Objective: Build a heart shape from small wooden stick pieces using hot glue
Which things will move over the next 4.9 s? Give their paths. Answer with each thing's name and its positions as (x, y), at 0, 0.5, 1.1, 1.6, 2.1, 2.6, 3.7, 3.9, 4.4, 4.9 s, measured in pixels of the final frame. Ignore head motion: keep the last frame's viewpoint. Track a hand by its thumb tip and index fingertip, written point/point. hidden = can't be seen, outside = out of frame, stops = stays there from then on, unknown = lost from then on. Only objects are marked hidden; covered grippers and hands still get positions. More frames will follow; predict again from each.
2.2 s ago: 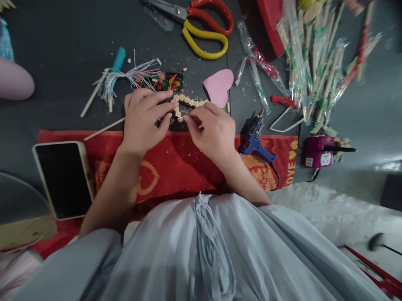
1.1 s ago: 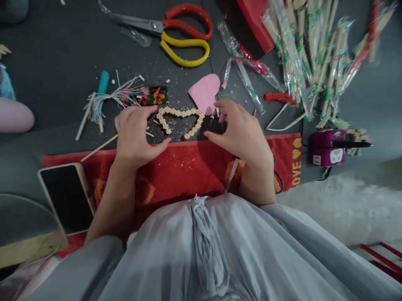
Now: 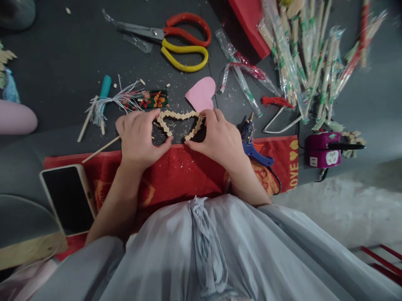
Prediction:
right hand: (186, 138)/(200, 120) (189, 137)/(200, 118) (189, 140)/(200, 116) (189, 138)/(200, 116) (189, 137)/(200, 116) (190, 138)/(200, 115) (190, 137)/(201, 117) (190, 136)/(200, 116) (202, 138)/(204, 112) (209, 139)/(200, 130)

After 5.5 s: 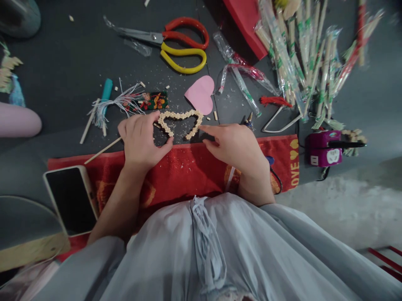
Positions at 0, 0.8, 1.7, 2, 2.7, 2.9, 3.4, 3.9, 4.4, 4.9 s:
left hand: (171, 138)/(163, 116) (171, 138)/(162, 116) (170, 139)/(161, 115) (175, 143)/(172, 117) (175, 143)/(169, 114) (174, 143)/(166, 115) (170, 142)/(164, 122) (171, 140)/(164, 119) stops
right hand: (208, 139)/(200, 132) (209, 139)/(200, 130) (208, 135)/(199, 128) (201, 129)/(189, 119) (206, 129)/(194, 112) (209, 127)/(199, 116) (210, 131)/(202, 129) (208, 133)/(198, 131) (191, 139)/(190, 132) (189, 138)/(189, 138)

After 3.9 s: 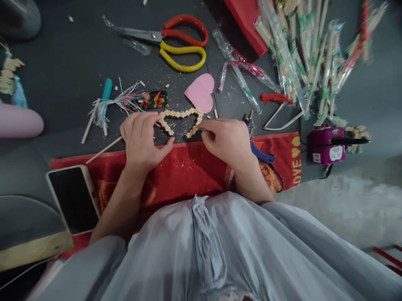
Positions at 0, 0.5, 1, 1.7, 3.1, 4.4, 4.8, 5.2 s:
right hand: (208, 131)/(198, 130) (191, 137)/(190, 131) (190, 137)/(189, 137) (190, 137)/(190, 138) (184, 156)/(189, 160) (185, 153)/(190, 157) stops

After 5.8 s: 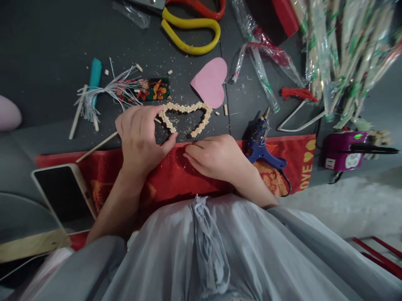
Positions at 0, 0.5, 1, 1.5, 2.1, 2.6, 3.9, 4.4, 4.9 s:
left hand: (174, 133)/(165, 109) (173, 134)/(165, 109) (175, 136)/(163, 115) (169, 139)/(162, 121) stops
right hand: (189, 152)/(193, 156) (188, 152)/(193, 156) (213, 140)/(207, 137) (218, 138)/(207, 119) stops

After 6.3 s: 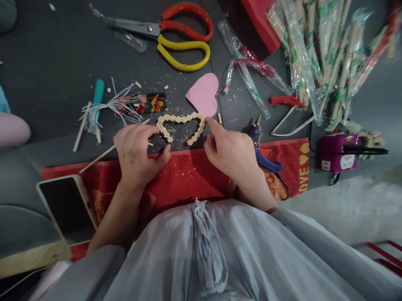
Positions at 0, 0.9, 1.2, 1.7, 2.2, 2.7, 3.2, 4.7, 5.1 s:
left hand: (167, 146)/(162, 132) (164, 144)/(160, 131) (164, 145)/(159, 127) (168, 147)/(160, 119) (168, 147)/(160, 119) (168, 146)/(159, 118) (168, 145)/(159, 119) (162, 145)/(155, 124) (160, 146)/(156, 126)

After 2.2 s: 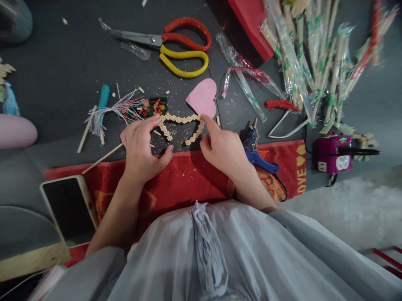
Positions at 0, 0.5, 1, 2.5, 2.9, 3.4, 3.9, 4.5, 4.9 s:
left hand: (169, 149)/(162, 121) (169, 147)/(161, 120) (169, 147)/(161, 121) (163, 146)/(157, 126) (161, 147)/(158, 128) stops
right hand: (208, 138)/(204, 116) (207, 138)/(203, 117) (208, 138)/(203, 117) (211, 138)/(207, 119) (212, 137)/(207, 122) (213, 136)/(207, 124) stops

